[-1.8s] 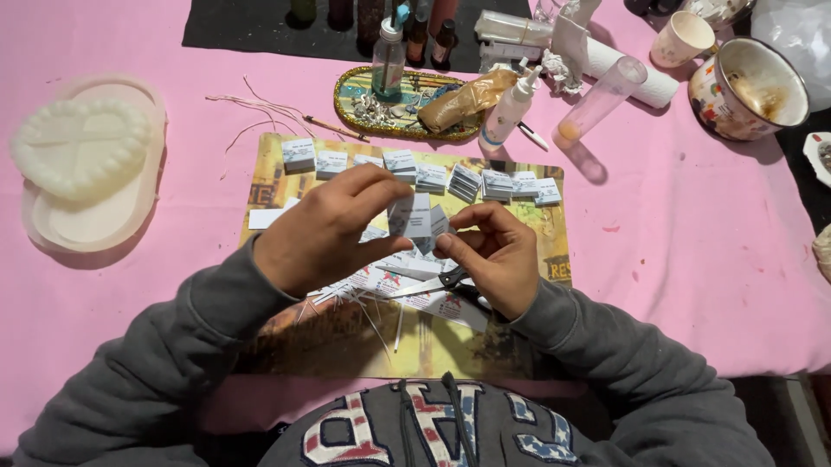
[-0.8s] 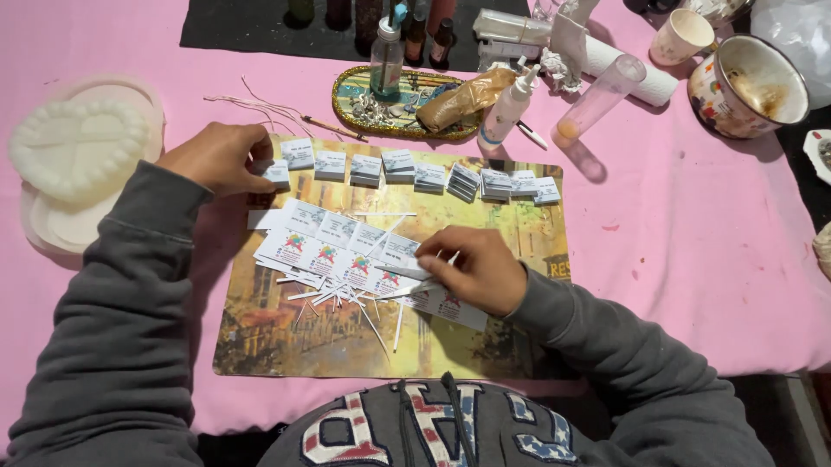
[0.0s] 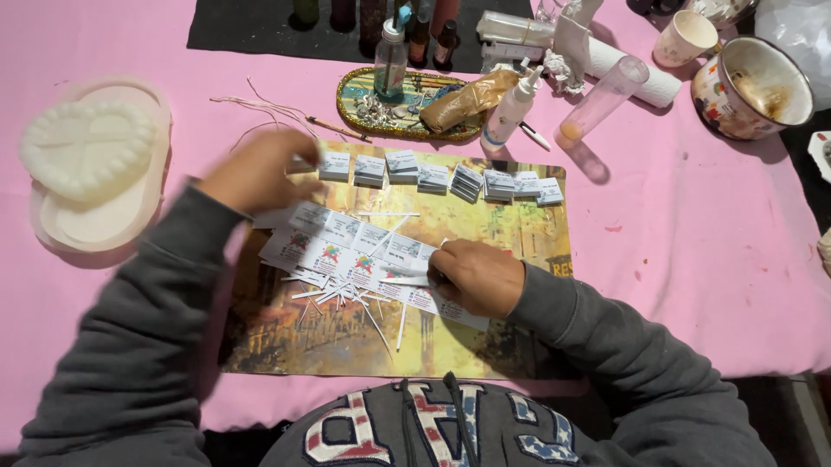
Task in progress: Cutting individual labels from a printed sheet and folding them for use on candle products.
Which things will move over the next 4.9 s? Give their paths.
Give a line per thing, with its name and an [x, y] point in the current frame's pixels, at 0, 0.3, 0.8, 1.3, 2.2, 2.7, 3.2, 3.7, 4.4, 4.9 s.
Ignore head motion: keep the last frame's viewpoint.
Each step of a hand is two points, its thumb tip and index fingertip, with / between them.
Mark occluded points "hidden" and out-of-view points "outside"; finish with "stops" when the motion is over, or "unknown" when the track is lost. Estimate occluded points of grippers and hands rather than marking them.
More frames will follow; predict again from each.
black-handled scissors: hidden hidden [489, 228] [556, 198] [519, 293] [541, 160] [548, 205] [587, 188] [485, 259] [475, 260]
printed label sheet: [370, 257] [383, 264] [383, 255] [385, 208] [413, 181] [355, 148] [361, 184] [398, 206] [340, 181] [359, 205]
left hand: [321, 191]/[317, 164] [357, 283]/[368, 219] [362, 237]/[354, 216] [357, 192]/[357, 180] [333, 154]/[330, 142] [249, 117]/[246, 105] [274, 145]/[275, 133] [338, 196]/[335, 159] [327, 153]/[312, 154] [357, 174]/[342, 174]
right hand: [442, 289]/[442, 272] [459, 273]/[451, 255] [481, 228]/[488, 224] [558, 182]/[547, 180] [523, 276]/[504, 285] [533, 194]/[523, 149] [529, 256]/[513, 196] [513, 212]/[543, 192] [496, 308]/[455, 246] [474, 304]/[448, 261]

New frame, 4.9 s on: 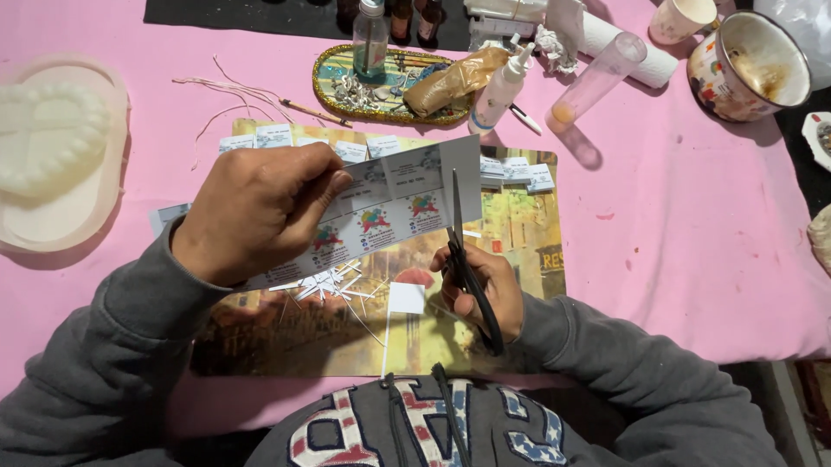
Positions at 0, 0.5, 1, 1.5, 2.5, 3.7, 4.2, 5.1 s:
printed label sheet: [348, 214] [350, 218] [349, 219] [349, 219] [348, 216] [352, 222] [355, 234] [356, 252]
left hand: [346, 182]/[331, 183] [351, 187]/[334, 184] [350, 187]/[335, 184] [353, 190]/[337, 184] [346, 184]/[334, 184] [350, 190]/[335, 190] [355, 199]/[348, 197] [365, 214]/[350, 211]
right hand: [465, 310]/[438, 266] [463, 308]/[439, 267] [462, 308]/[440, 266] [463, 308]/[441, 266] [450, 300]/[441, 269] [443, 288]/[444, 278] [440, 289]/[444, 278] [447, 285]/[439, 276]

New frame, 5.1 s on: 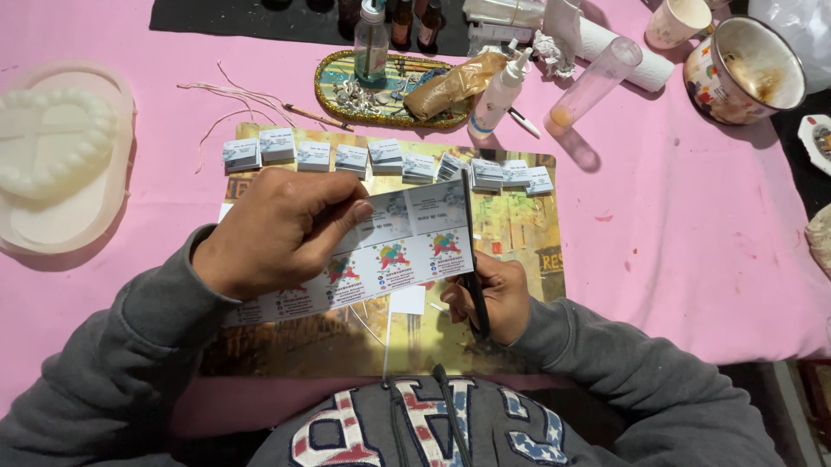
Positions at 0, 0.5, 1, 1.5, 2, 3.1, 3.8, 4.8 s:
black-handled scissors: [473, 266] [486, 247] [446, 280] [443, 277] [442, 278] [441, 276] stops
printed label sheet: [357, 252] [339, 232] [349, 222] [358, 228] [359, 228] [359, 229] [357, 228] [348, 248]
left hand: [367, 214]/[352, 211] [352, 196]/[337, 193] [365, 183]/[350, 185] [375, 190]/[354, 195] [378, 191]/[359, 196] [378, 194]/[363, 197] [376, 191]/[356, 196] [381, 199]/[368, 202]
right hand: [448, 285]/[440, 276] [491, 298]/[452, 255] [459, 328]/[422, 291] [449, 322]/[425, 290] [448, 321]/[426, 290] [444, 318]/[425, 290] [436, 313]/[429, 295] [428, 306]/[431, 291]

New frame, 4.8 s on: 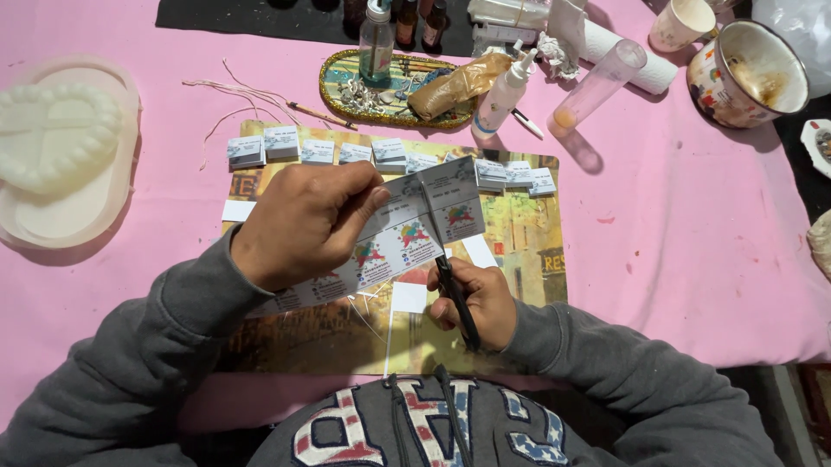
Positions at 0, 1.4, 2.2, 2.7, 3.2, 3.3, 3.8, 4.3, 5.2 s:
black-handled scissors: [445, 270] [512, 238] [530, 224] [466, 267] [465, 260] stops
printed label sheet: [351, 246] [364, 265] [370, 196] [365, 181] [382, 204] stops
left hand: [384, 198]/[371, 201] [410, 234]/[395, 225] [327, 178]/[314, 172] [313, 165]/[306, 158] [342, 189]/[333, 186] [341, 189]/[332, 186] stops
right hand: [430, 305]/[433, 290] [460, 283]/[467, 246] [496, 250]/[494, 230] [473, 305]/[436, 266] [469, 298]/[439, 262] [471, 296]/[440, 259] [468, 296]/[439, 262] [456, 297]/[442, 272] [450, 283]/[445, 276]

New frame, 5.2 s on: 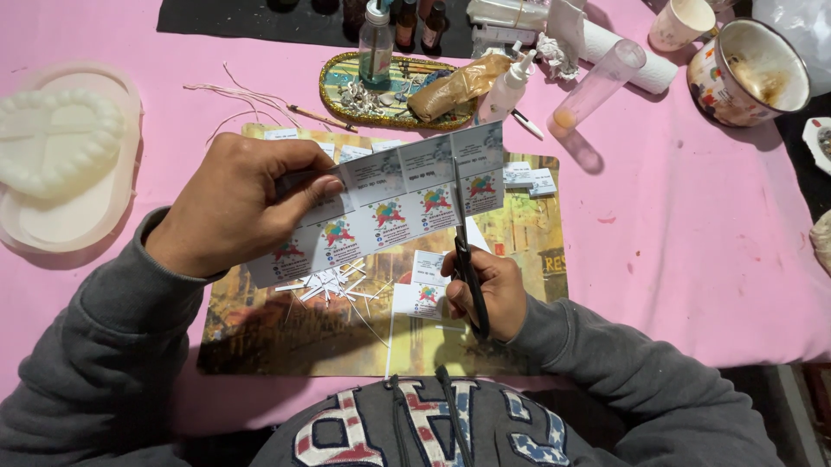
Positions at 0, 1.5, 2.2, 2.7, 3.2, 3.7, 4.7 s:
black-handled scissors: [464, 254] [468, 260] [476, 260] [521, 238] [560, 222] [467, 258] [477, 250]
printed label sheet: [378, 202] [371, 225] [368, 244] [377, 250] [409, 198] [410, 147] [423, 180]
single printed label: hidden [487, 191] [460, 224] stops
left hand: [335, 187]/[329, 183] [343, 206]/[343, 194] [354, 222]/[354, 208] [367, 229]/[357, 219] [333, 187]/[328, 167] [314, 152]/[315, 133] [336, 177]/[336, 159]
right hand: [450, 284]/[445, 277] [445, 286]/[445, 279] [450, 290]/[447, 283] [461, 267]/[477, 242] [491, 233]/[514, 220] [473, 295]/[441, 255] [480, 289]/[447, 259]

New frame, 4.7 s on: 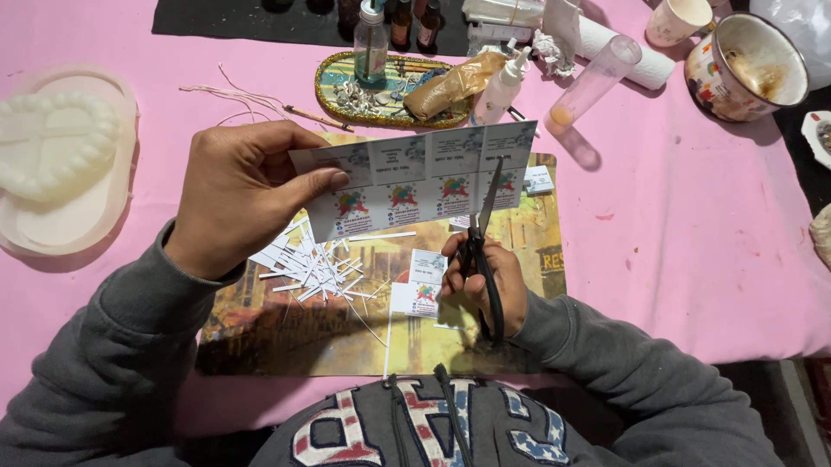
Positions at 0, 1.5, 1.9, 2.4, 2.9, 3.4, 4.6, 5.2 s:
black-handled scissors: [476, 249] [475, 247] [475, 247] [477, 244] [477, 244] [478, 244] [485, 251] [496, 253]
printed label sheet: [422, 179] [421, 181] [421, 181] [419, 177] [418, 176] [416, 179] [410, 207] [405, 190]
left hand: [335, 176]/[334, 159] [336, 176]/[336, 160] [337, 177]/[335, 163] [332, 175]/[334, 157] [332, 177]/[334, 157] [332, 178]/[332, 161] [345, 199]/[348, 184] [338, 186]/[338, 167]
right hand: [479, 288]/[447, 258] [471, 287]/[446, 253] [472, 284]/[446, 256] [464, 274]/[451, 255] [463, 272]/[453, 258] [462, 276]/[454, 265] [456, 268]/[458, 272] [481, 288]/[458, 262]

